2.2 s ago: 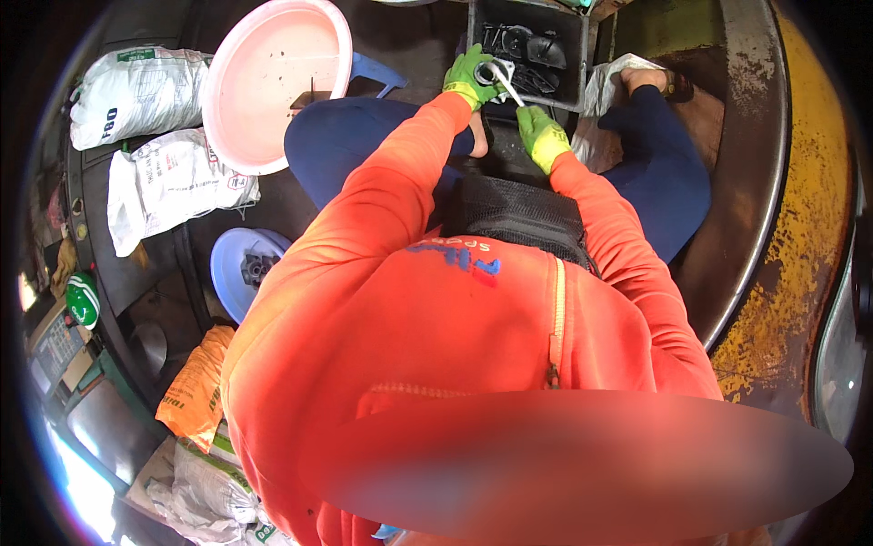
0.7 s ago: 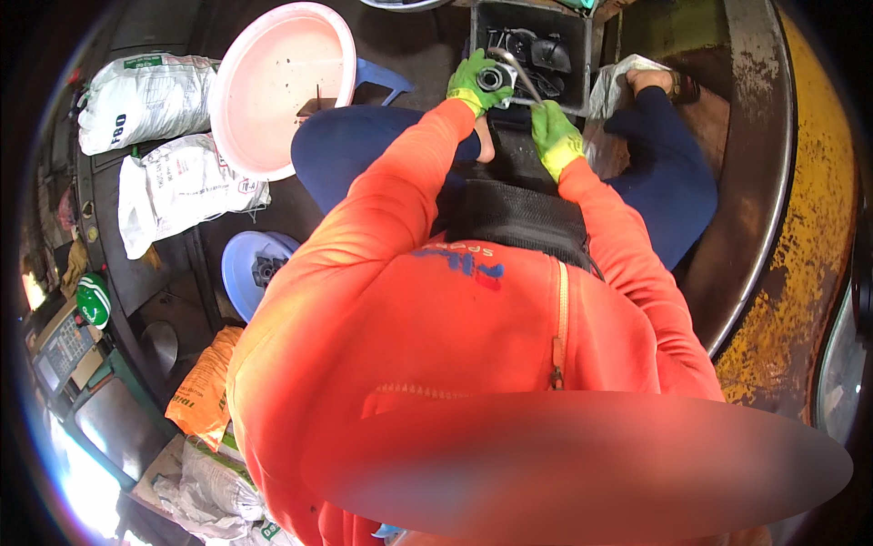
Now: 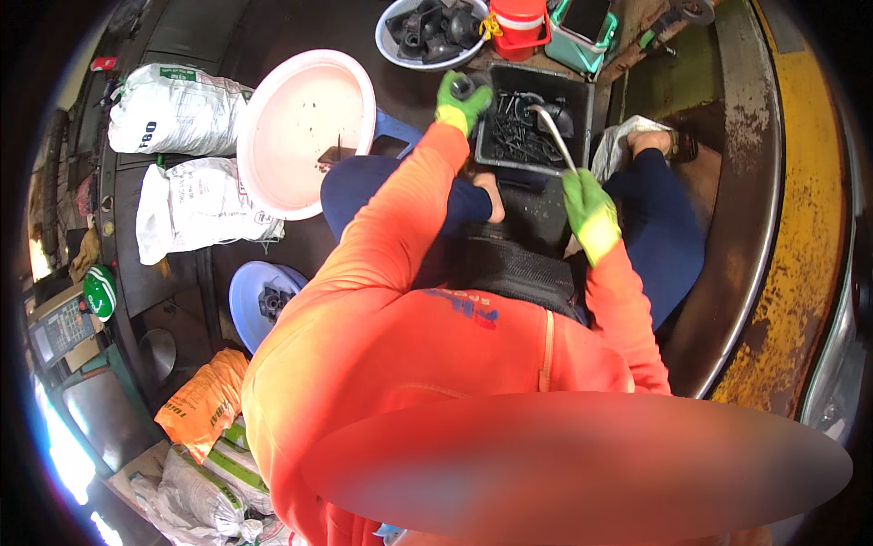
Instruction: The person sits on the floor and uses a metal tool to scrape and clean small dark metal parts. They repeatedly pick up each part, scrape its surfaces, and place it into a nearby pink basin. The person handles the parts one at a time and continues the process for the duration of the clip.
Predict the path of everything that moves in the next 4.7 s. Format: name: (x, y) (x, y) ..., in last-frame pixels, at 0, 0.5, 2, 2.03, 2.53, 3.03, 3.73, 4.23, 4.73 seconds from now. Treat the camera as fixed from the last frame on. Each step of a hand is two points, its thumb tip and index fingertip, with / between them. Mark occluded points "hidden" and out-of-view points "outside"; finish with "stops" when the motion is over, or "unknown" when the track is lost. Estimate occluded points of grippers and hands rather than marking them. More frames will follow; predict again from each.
bent metal rod: (559, 142) (552, 145) (474, 156) (473, 156) (444, 123) (538, 138) (717, 213) (306, 157) (295, 136)
black flanged horn part: (464, 89) (432, 39) stops
black flanged horn part: hidden hidden hidden hidden hidden hidden (839, 220) (307, 118) hidden
left hand: (488, 93)/(457, 77) (528, 112)/(537, 109) (470, 107)/(471, 120) (468, 107)/(468, 120) (400, 67)/(417, 81) (554, 61)/(563, 72) (800, 173)/(792, 199) (304, 130)/(299, 126) (301, 130)/(305, 129)
right hand: (565, 183)/(571, 186) (560, 178)/(560, 153) unknown

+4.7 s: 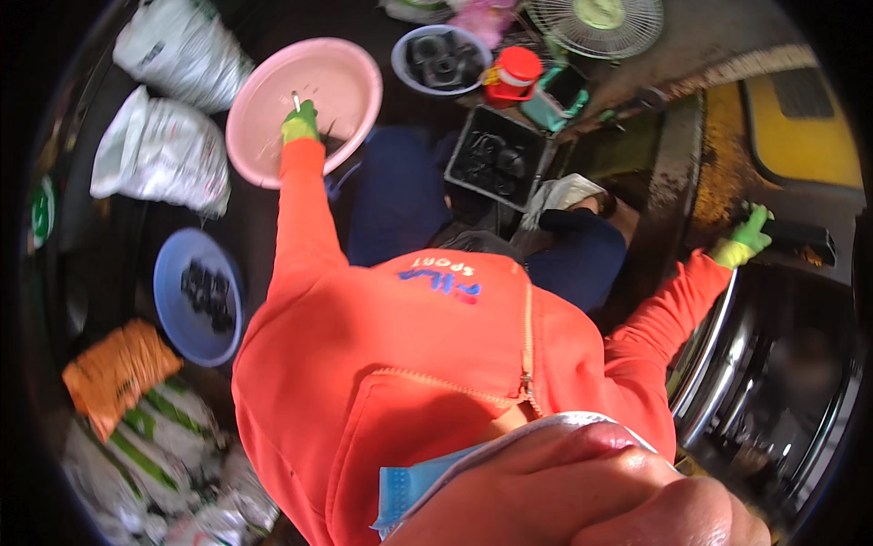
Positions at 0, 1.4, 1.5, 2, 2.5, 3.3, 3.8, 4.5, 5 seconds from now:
bent metal rod: (299, 109) (433, 186) (432, 188) (432, 189) (433, 186) (432, 178) (429, 179) (515, 163) (575, 172)
yellow sliding machine door with window: (798, 130) (806, 308) stops
left hand: (308, 106)/(308, 107) (452, 160)/(453, 169) (450, 163)/(451, 172) (449, 168)/(450, 175) (449, 169)/(449, 177) (446, 169)/(447, 176) (445, 169)/(446, 177) (525, 149)/(534, 147) (496, 175)/(500, 167)
right hand: (760, 206)/(759, 207) (756, 406)/(766, 415) (758, 412)/(766, 426) (757, 385)/(776, 384) (755, 385)/(773, 382) (753, 382)/(772, 383) (754, 383)/(770, 384) (548, 204)/(557, 190) (566, 184)/(559, 180)

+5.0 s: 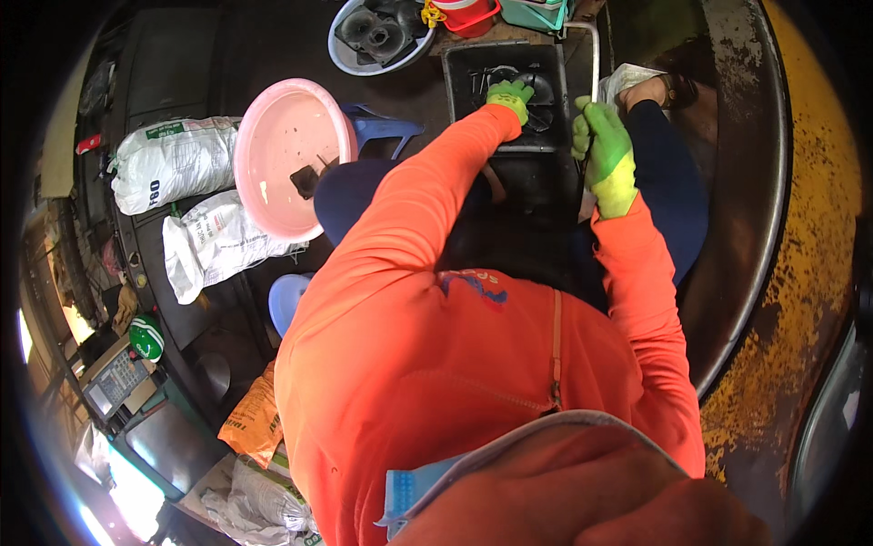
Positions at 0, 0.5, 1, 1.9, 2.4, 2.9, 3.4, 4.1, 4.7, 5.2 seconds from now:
bent metal rod: (595, 85) (539, 94) (480, 144) (475, 152) (482, 149) (476, 138) (487, 146) (481, 154) (554, 115) outside
black flanged horn part: (537, 91) (483, 95) (480, 115) (491, 115) (492, 115) (492, 119) (493, 118) (494, 121) (395, 36) (395, 36)
left hand: (522, 110)/(525, 97) (462, 100)/(464, 97) (470, 131)/(447, 103) (498, 126)/(488, 110) (500, 127)/(485, 104) (499, 133)/(483, 104) (498, 131)/(483, 106) (498, 131)/(483, 106) (347, 47)/(344, 49) (402, 78)/(392, 73)
right hand: (591, 108)/(578, 105) (553, 118)/(543, 120) (511, 153)/(519, 155) (512, 160)/(520, 159) (513, 158)/(521, 157) (515, 162)/(522, 160) (518, 165)/(523, 162) (515, 166)/(525, 165) (590, 155)/(575, 168) (653, 51)/(652, 48)

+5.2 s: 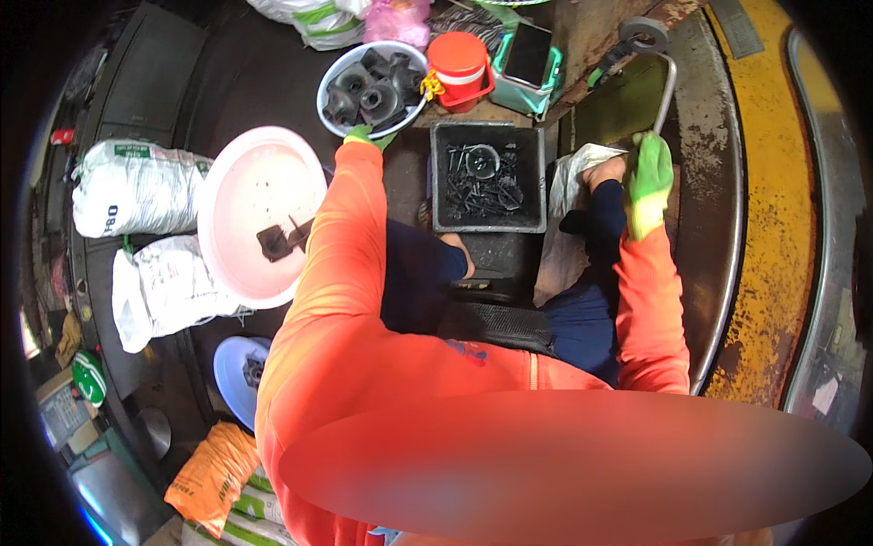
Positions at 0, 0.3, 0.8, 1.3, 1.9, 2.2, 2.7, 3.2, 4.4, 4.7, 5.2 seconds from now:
bent metal rod: (664, 106) (649, 85) (625, 67) (625, 67) (625, 67) (625, 67) hidden hidden hidden hidden hidden
black flanged horn part: (355, 85) (355, 85) (303, 64) (402, 136) (475, 149) stops
black flanged horn part: (379, 102) (379, 102) (334, 80) (426, 193) (483, 205) stops
black flanged horn part: (341, 106) (341, 106) (286, 93) (372, 164) (440, 157) (440, 161) (439, 157) (506, 244) (539, 287) (532, 297) (550, 242)
pale blue plastic basket: (374, 90) (373, 89) (324, 75) (428, 159) (485, 168) (487, 170) (488, 181) stops
small green-handled knife: (602, 70) (602, 70) (602, 70) (600, 67) (597, 65) (596, 64) (538, 95) (548, 295) hidden hidden hidden
left hand: (377, 145)/(367, 138) (378, 144)/(365, 136) (350, 121)/(329, 118) (407, 222)/(398, 209) (459, 213)/(455, 203) (445, 204)/(445, 194) (444, 178)/(436, 142) (533, 279)/(540, 224) (564, 331)/(569, 290) (541, 351)/(564, 323) (576, 297)/(576, 239)
right hand: (637, 144)/(635, 141) (630, 109)/(628, 107) (622, 92)/(640, 90) (549, 260)/(552, 233) (560, 150)/(560, 136) (569, 55)/(599, 59) (556, 78)/(547, 86) (555, 230)/(532, 222) (511, 320)/(522, 289) (507, 347)/(505, 295) (526, 255)/(534, 223)

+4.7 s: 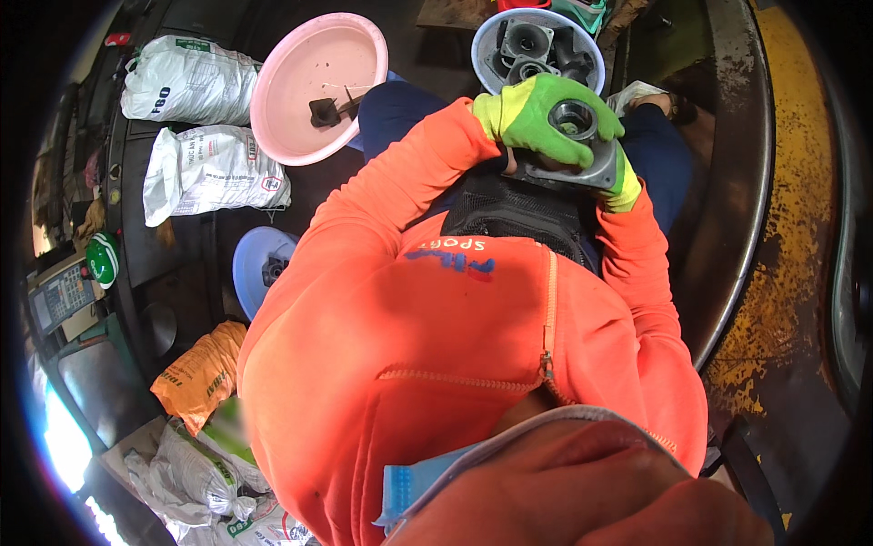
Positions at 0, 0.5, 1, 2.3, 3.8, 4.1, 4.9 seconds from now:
black flanged horn part: (572, 135) (590, 94) (573, 110) (577, 114) (573, 138) (545, 71) (556, 86)
small green-handled knife: hidden hidden hidden hidden hidden (577, 114) (581, 153)
left hand: (579, 159)/(602, 135) (613, 118)/(611, 71) (591, 137)/(606, 110) (582, 137)/(605, 112) (581, 162)/(614, 133) (577, 117)/(598, 80) (516, 39)/(557, 39)
right hand: (543, 173)/(545, 116) (567, 91)/(575, 67) (554, 136)/(558, 95) (553, 132)/(561, 99) (555, 163)/(557, 107) (590, 114)/(559, 113) (592, 89)/(578, 76)

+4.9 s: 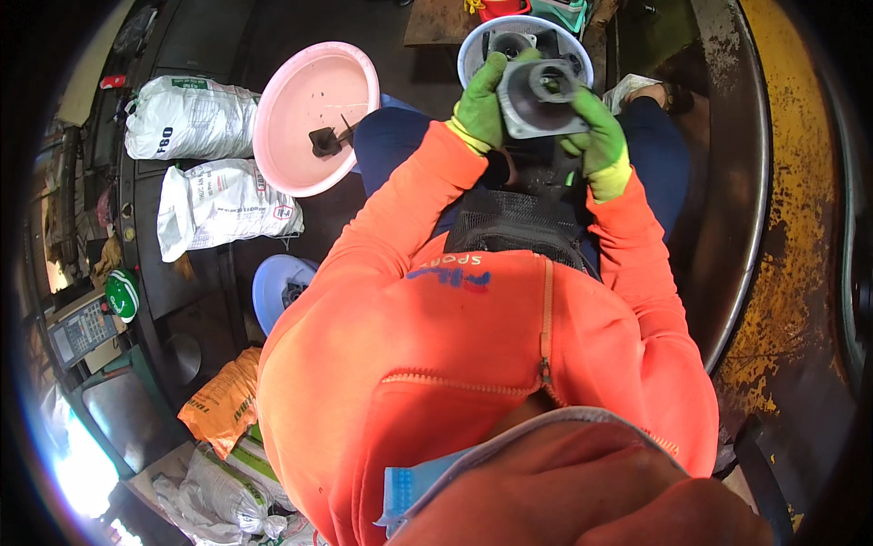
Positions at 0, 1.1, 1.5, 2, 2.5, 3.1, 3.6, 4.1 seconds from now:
black flanged horn part: (542, 96) (502, 86) (511, 77) (509, 65) (515, 107) (503, 91) (509, 73) (519, 72)
small green-handled knife: (574, 161) (549, 102) (551, 113) (573, 136) (560, 99) (550, 102) (548, 105) (553, 122)
left hand: (492, 55)/(534, 48) (492, 61)/(528, 33) (523, 79)/(507, 17) (525, 93)/(508, 16) (507, 82)/(532, 63) (497, 72)/(528, 40) (517, 83)/(529, 20) (537, 97)/(519, 17)
right hand: (576, 95)/(562, 83) (546, 110)/(541, 94) (549, 106)/(530, 104) (576, 87)/(545, 94) (553, 103)/(550, 80) (547, 108)/(541, 89) (544, 108)/(535, 93) (550, 108)/(526, 114)

